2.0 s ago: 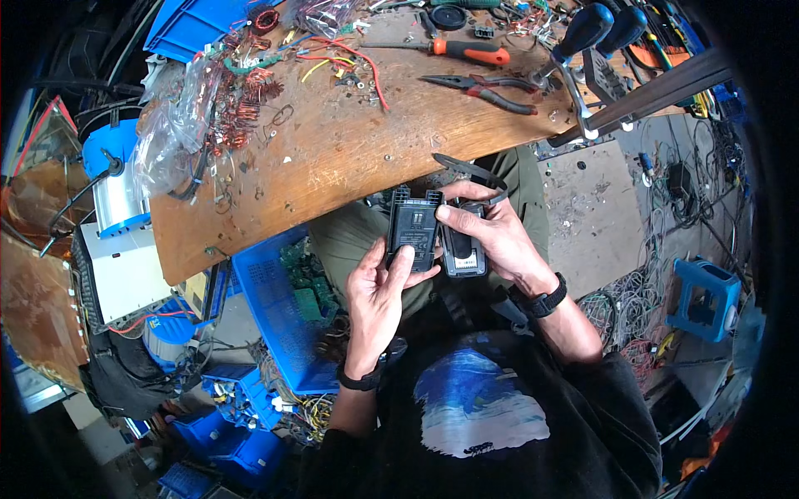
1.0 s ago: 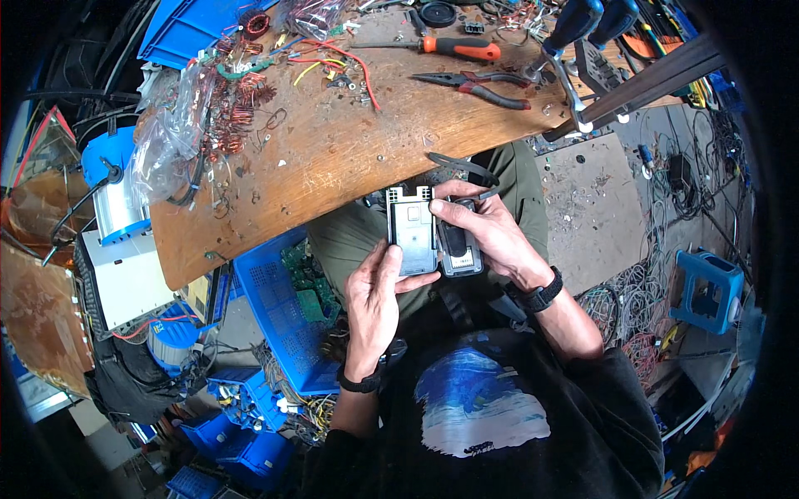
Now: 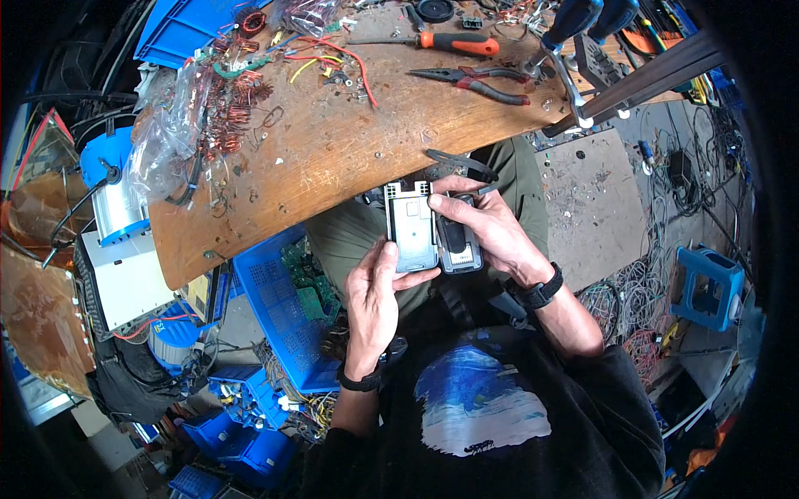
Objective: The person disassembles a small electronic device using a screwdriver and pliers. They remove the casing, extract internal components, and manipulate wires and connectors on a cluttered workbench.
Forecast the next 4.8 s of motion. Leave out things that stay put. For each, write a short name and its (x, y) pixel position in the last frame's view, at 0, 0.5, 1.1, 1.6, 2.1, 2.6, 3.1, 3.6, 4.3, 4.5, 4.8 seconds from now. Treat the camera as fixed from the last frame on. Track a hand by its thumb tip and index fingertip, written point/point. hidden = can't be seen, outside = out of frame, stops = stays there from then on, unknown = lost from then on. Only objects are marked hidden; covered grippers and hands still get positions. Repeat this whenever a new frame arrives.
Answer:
black battery pack: (411, 228) (411, 228) (411, 227) (409, 228) (405, 236) (413, 240) (413, 253) (428, 258) (424, 240) (410, 231) (362, 202)
walkie-talkie body with belt clip: (458, 235) (457, 234) (457, 234) (455, 235) (455, 239) (459, 239) (465, 240) (477, 239) (466, 244) (464, 243) (458, 239)
left hand: (385, 242)/(410, 234) (385, 243)/(411, 229) (386, 243)/(411, 232) (384, 242)/(410, 233) (396, 246)/(409, 231) (413, 262)/(407, 233) (406, 268)/(402, 238) (426, 281)/(397, 234) (415, 272)/(385, 238) (392, 251)/(372, 228) (334, 223)/(314, 207)
right hand: (434, 198)/(426, 198) (433, 198)/(426, 199) (433, 198)/(425, 198) (431, 200)/(423, 199) (428, 214)/(421, 209) (435, 237)/(423, 217) (435, 260)/(423, 229) (460, 247)/(444, 226) (455, 221)/(445, 212) (449, 209)/(447, 214) (459, 184)/(433, 194)

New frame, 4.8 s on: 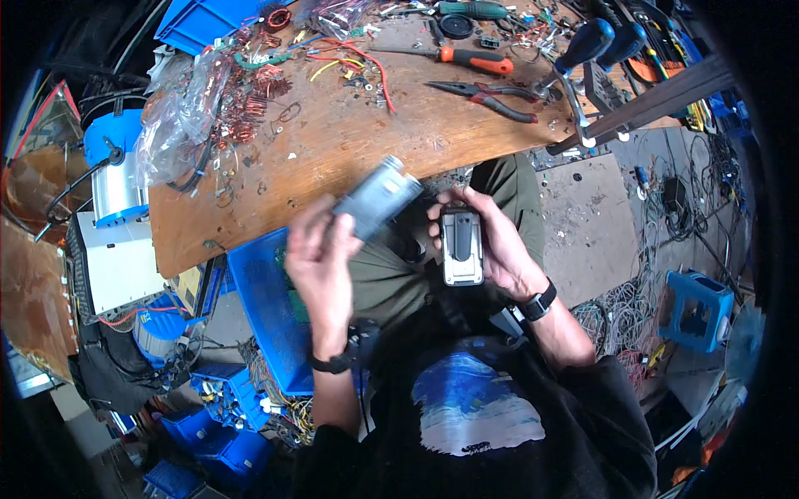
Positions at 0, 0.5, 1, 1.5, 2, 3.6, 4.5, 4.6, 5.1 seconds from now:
black battery pack: (377, 200) (319, 146) stops
left hand: (345, 219)/(326, 202) (328, 181)/(310, 164) (439, 253)/(446, 211) (443, 249)/(439, 201) (436, 243)/(425, 205) (441, 291)/(432, 256) (454, 302)/(449, 294) (454, 300)/(446, 291) (453, 296)/(434, 277)
right hand: (467, 192)/(441, 200) (471, 185)/(431, 186) (476, 178)/(427, 181) (465, 187)/(430, 205) (455, 198)/(420, 217) (467, 200)/(424, 208) (487, 202)/(439, 198) (485, 200)/(440, 195) (471, 197)/(430, 195)

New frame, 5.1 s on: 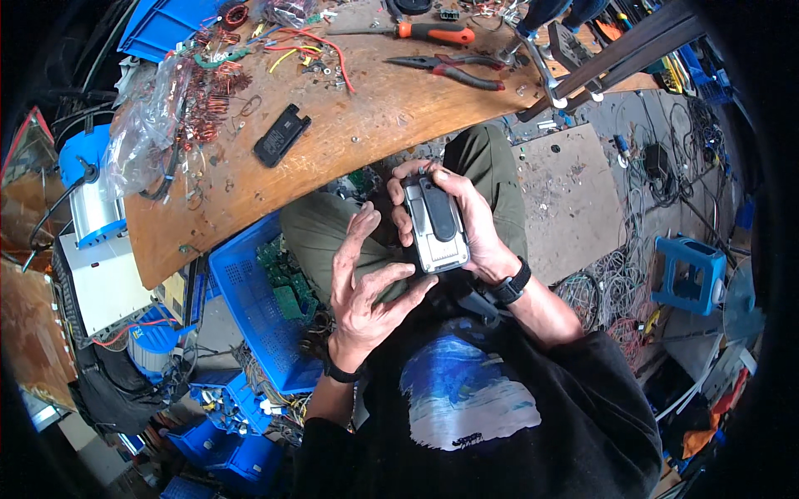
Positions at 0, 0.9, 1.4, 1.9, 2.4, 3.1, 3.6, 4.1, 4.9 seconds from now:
walkie-talkie body with belt clip: (434, 221) (415, 226) (413, 217) (410, 227) (423, 224) (418, 227) (420, 228) (419, 227) (418, 233)
left hand: (431, 275)/(407, 256) (387, 216)/(376, 196) (395, 237)/(385, 212) (412, 251)/(384, 221) (412, 250)/(396, 224) (394, 250)/(385, 224) (399, 254)/(391, 228) (407, 252)/(396, 226) (394, 254)/(384, 231)
right hand: (439, 169)/(396, 172) (425, 160)/(381, 183) (440, 158)/(395, 162) (428, 248)/(387, 180) (428, 265)/(389, 177) (415, 263)/(391, 193) (420, 264)/(398, 211) (425, 263)/(399, 202) (442, 213)/(403, 185)

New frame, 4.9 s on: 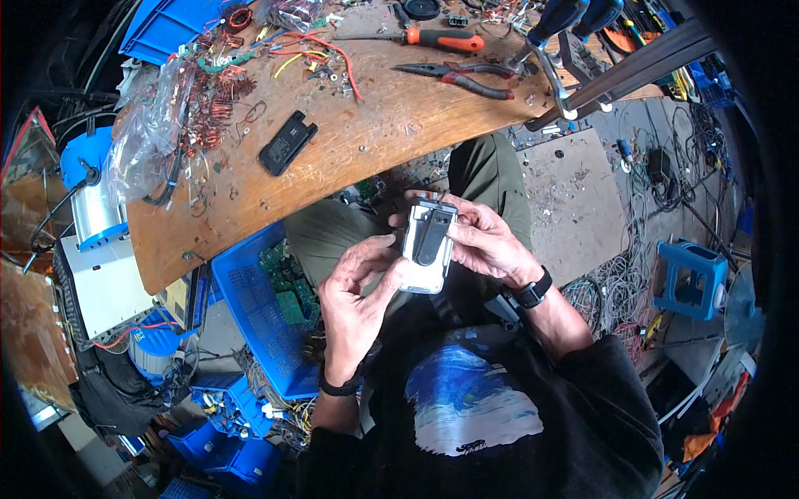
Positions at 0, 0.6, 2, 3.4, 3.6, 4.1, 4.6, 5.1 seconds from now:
walkie-talkie body with belt clip: (426, 246) (426, 241) (418, 244) (419, 244) (431, 234) (458, 245) (419, 275) (423, 251)
left hand: (402, 266)/(392, 243) (407, 265)/(397, 243) (396, 265)/(386, 241) (341, 262)/(342, 238) (190, 357)/(169, 260) (304, 238)/(286, 201) (326, 315)/(321, 292) (392, 267)/(392, 249)
right hand: (451, 226)/(411, 196) (441, 194)/(409, 202) (424, 191)/(408, 204) (423, 196)/(409, 205) (437, 192)/(424, 200) (468, 207)/(450, 210) (423, 230)/(401, 233) (429, 202)/(407, 200)

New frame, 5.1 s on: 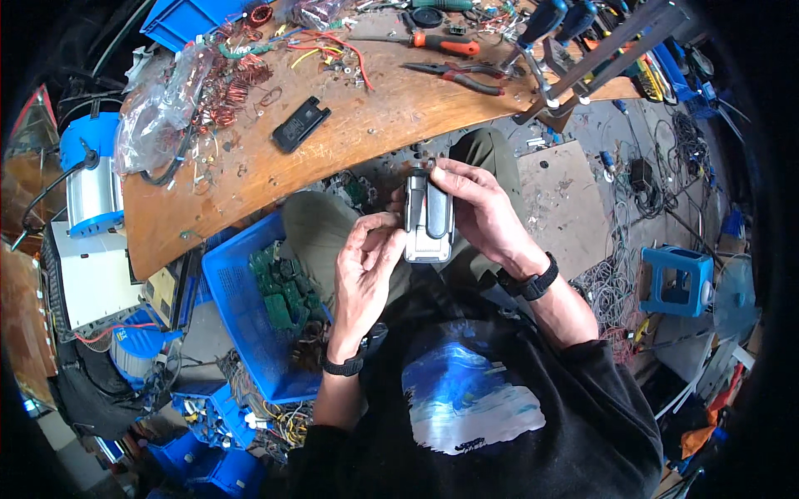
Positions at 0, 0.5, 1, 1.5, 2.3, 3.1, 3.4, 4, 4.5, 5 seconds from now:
walkie-talkie body with belt clip: (428, 218) (416, 197) (419, 201) (415, 204) (422, 197) (426, 191) (424, 192) (426, 194) (433, 200) (433, 199)
left hand: (399, 234)/(398, 219) (389, 216)/(385, 202) (391, 218)/(389, 205) (388, 220)/(386, 207) (407, 236)/(391, 204) (403, 238)/(391, 199) (398, 242)/(387, 203) (405, 220)/(395, 196) stops
right hand: (436, 169)/(414, 172) (423, 156)/(398, 159) (427, 159)/(403, 161) (418, 164)/(400, 167) (428, 157)/(404, 158) (435, 142)/(408, 152) (435, 147)/(407, 153) (437, 170)/(408, 155) (437, 172)/(418, 163) (435, 179)/(418, 164)

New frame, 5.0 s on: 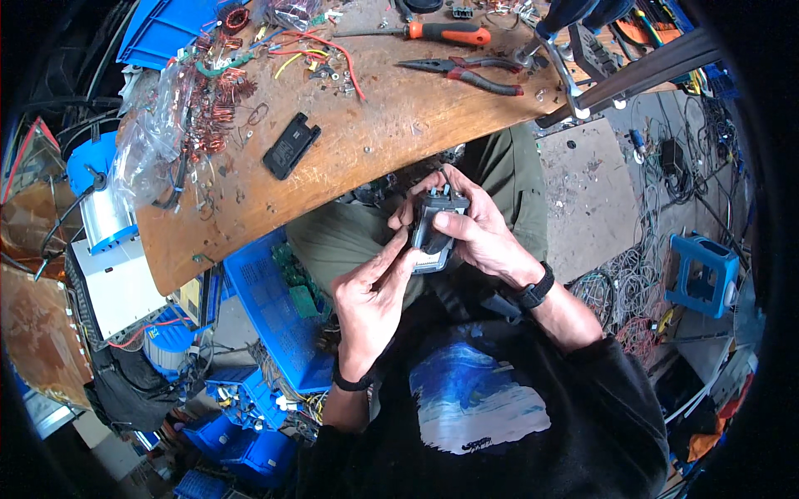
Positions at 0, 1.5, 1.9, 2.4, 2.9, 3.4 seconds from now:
walkie-talkie body with belt clip: (437, 231) (428, 248) (420, 243) (418, 241) (398, 233) (404, 235)
left hand: (412, 255)/(401, 228) (394, 227)/(394, 206) (394, 228)/(386, 188) (374, 214)/(385, 191) (361, 215)/(364, 191) (389, 223)/(372, 206)
right hand: (434, 218)/(419, 191) (415, 251)/(408, 214) (436, 210)/(397, 202) (434, 208)/(395, 199) (427, 232)/(414, 211) (435, 224)/(422, 209)

